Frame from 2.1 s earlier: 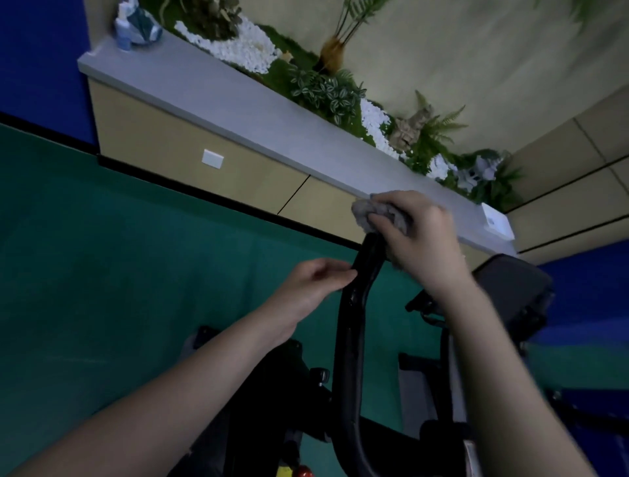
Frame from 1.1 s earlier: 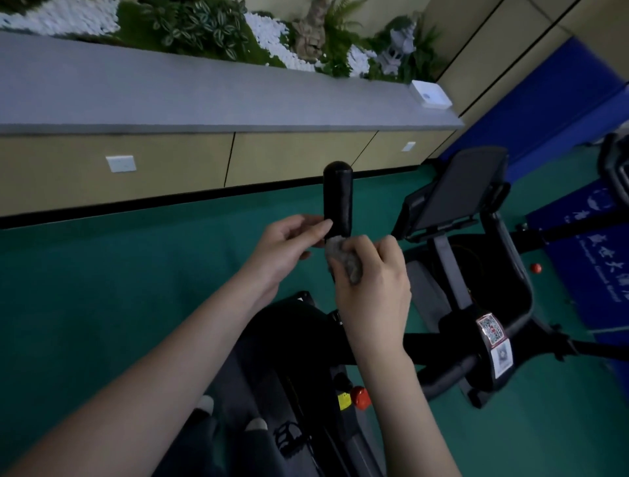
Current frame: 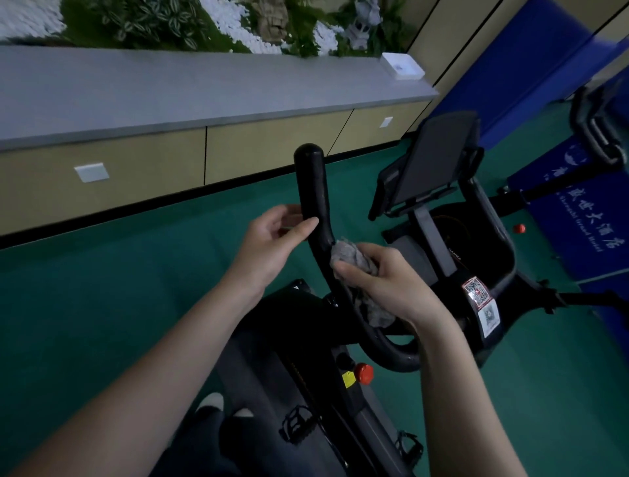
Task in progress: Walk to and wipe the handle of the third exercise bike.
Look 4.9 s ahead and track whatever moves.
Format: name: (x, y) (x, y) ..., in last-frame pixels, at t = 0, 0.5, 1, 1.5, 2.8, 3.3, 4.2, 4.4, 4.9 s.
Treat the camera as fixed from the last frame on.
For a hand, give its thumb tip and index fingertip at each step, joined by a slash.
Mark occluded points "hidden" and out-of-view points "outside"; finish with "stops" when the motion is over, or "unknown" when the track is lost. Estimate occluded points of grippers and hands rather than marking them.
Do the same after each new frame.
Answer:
grey cleaning cloth: (356, 268) (332, 249) (354, 273) (341, 244) (328, 275) (291, 280) (296, 283) (292, 278) (302, 298)
left hand: (314, 217)/(313, 210) (313, 219)/(315, 216) (305, 226)/(294, 206) (336, 215)/(324, 212) (333, 218)/(323, 212) stops
right hand: (333, 262)/(334, 268) (315, 251)/(330, 233) (345, 278)/(349, 255) (338, 237)/(332, 244) (324, 280)/(341, 278) (304, 280)/(292, 281) (310, 275)/(314, 272) (314, 274)/(309, 269) (322, 289)/(326, 293)

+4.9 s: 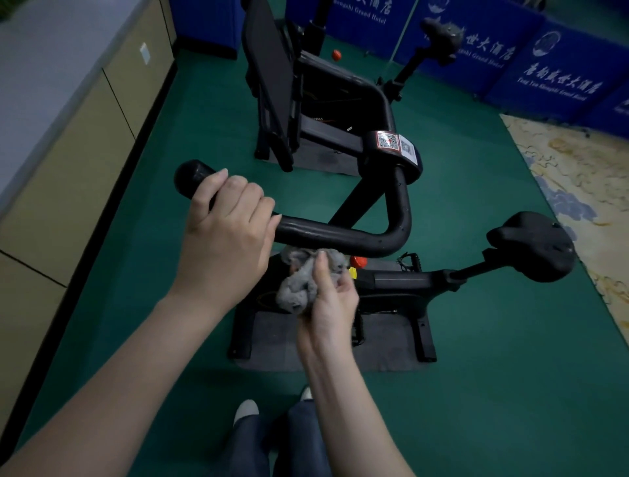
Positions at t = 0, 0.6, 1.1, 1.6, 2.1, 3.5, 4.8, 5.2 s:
grey cleaning cloth: (306, 277) (384, 269) (372, 228) (331, 211) (333, 219) (412, 188) (408, 197) (410, 203)
left hand: (268, 205)/(253, 204) (267, 203)/(251, 204) (265, 204)/(251, 205) (265, 205)/(253, 204) (266, 204)/(254, 205) (350, 220)/(334, 227) stops
right hand: (312, 256)/(315, 254) (383, 251)/(388, 270) (365, 230)/(370, 219) (326, 208)/(348, 223) (320, 211)/(334, 227) (420, 194)/(427, 189) (397, 198)/(393, 189) (401, 204)/(393, 194)

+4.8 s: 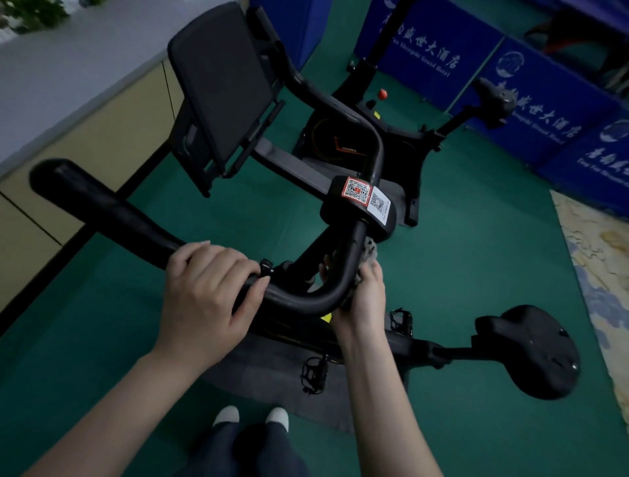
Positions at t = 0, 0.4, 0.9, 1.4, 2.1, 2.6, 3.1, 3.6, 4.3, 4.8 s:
grey cleaning cloth: (366, 258) (365, 266) (360, 269) (325, 243) (319, 260) (333, 233) (356, 231) (306, 289) outside hidden
left hand: (261, 268)/(251, 269) (260, 265)/(249, 267) (342, 286)/(319, 279) (356, 292)/(325, 286) (358, 290)/(325, 283) (360, 290)/(326, 284) (361, 294)/(327, 279) (293, 401)/(261, 388) outside unknown
right hand: (352, 256)/(353, 245) (354, 263)/(349, 250) (358, 261)/(352, 255) (340, 241)/(322, 232) (326, 250)/(320, 249) (349, 226)/(340, 223) (370, 228)/(354, 218) (321, 280)/(303, 273) outside unknown

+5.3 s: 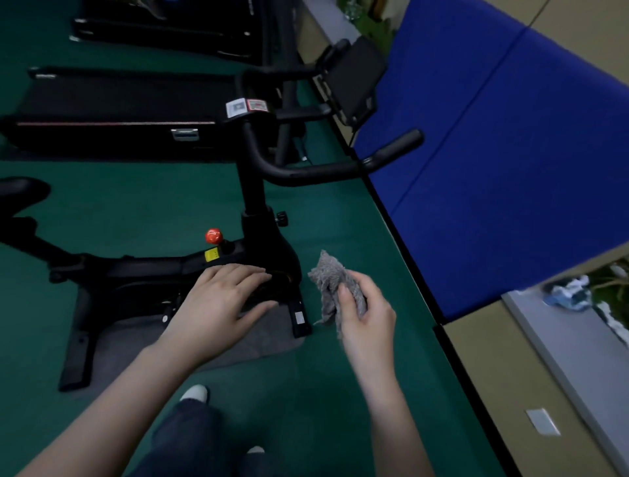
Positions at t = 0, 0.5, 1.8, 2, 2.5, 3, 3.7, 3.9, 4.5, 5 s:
grey cleaning cloth: (333, 284) (263, 224) (258, 139) (259, 131) (256, 133) (255, 138) (254, 136) (253, 139) (259, 143) (231, 163)
left hand: (274, 302)/(267, 282) (210, 229)/(216, 221) (232, 124)/(239, 106) (241, 126)/(251, 107) (234, 119)/(251, 105) stops
right hand: (341, 287)/(339, 273) (268, 222)/(271, 212) (254, 149)/(263, 134) (256, 127)/(267, 124) (249, 141)/(257, 127) (247, 146)/(255, 134) (260, 117)/(261, 129) (260, 125)/(260, 127) (265, 134)/(267, 144) (231, 157)/(243, 162)

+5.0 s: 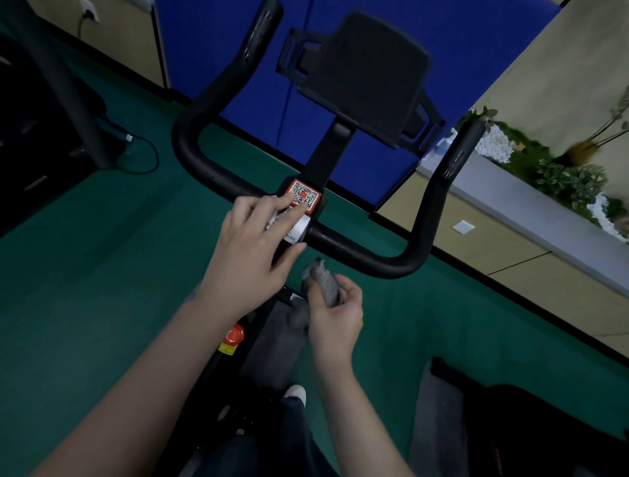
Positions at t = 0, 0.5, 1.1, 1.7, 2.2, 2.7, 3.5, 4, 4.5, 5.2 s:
grey cleaning cloth: (318, 286) (328, 286) (365, 299) (361, 237) (377, 258) (391, 247) (419, 246) (433, 254) (429, 255) (434, 215)
left hand: (301, 242)/(301, 202) (301, 243)/(300, 202) (302, 242)/(297, 206) (339, 261)/(325, 228) (344, 258)/(327, 229) (343, 257)/(326, 227) (345, 256)/(327, 226) (343, 256)/(326, 226) (345, 255)/(327, 226) (414, 272)/(389, 257)
right hand: (311, 280)/(331, 274) (328, 267)/(344, 274) (374, 279)/(388, 292) (353, 233)/(365, 222) (360, 231)/(365, 250) (382, 235)/(385, 245) (412, 258)/(436, 236) (431, 259)/(450, 247) (432, 261)/(438, 251) (436, 233)/(444, 205)

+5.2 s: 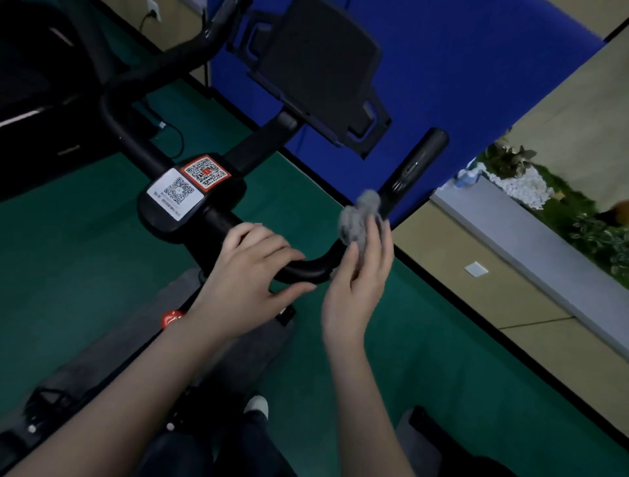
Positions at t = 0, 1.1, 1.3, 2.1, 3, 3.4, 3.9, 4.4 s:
grey cleaning cloth: (358, 222) (337, 228) (334, 232) (385, 204) (395, 219) (382, 226) (367, 241) (387, 223)
left hand: (316, 282)/(301, 261) (319, 281)/(303, 265) (319, 281)/(303, 264) (327, 261)/(309, 249) (365, 243)/(355, 221) (362, 243)/(357, 218) (366, 241)/(356, 218) (386, 226)/(360, 202)
right hand: (356, 243)/(371, 213) (332, 220)/(324, 222) (326, 225)/(321, 226) (384, 210)/(392, 197) (388, 228)/(396, 219) (381, 224)/(387, 210) (374, 224)/(368, 209) (399, 204)/(402, 197)

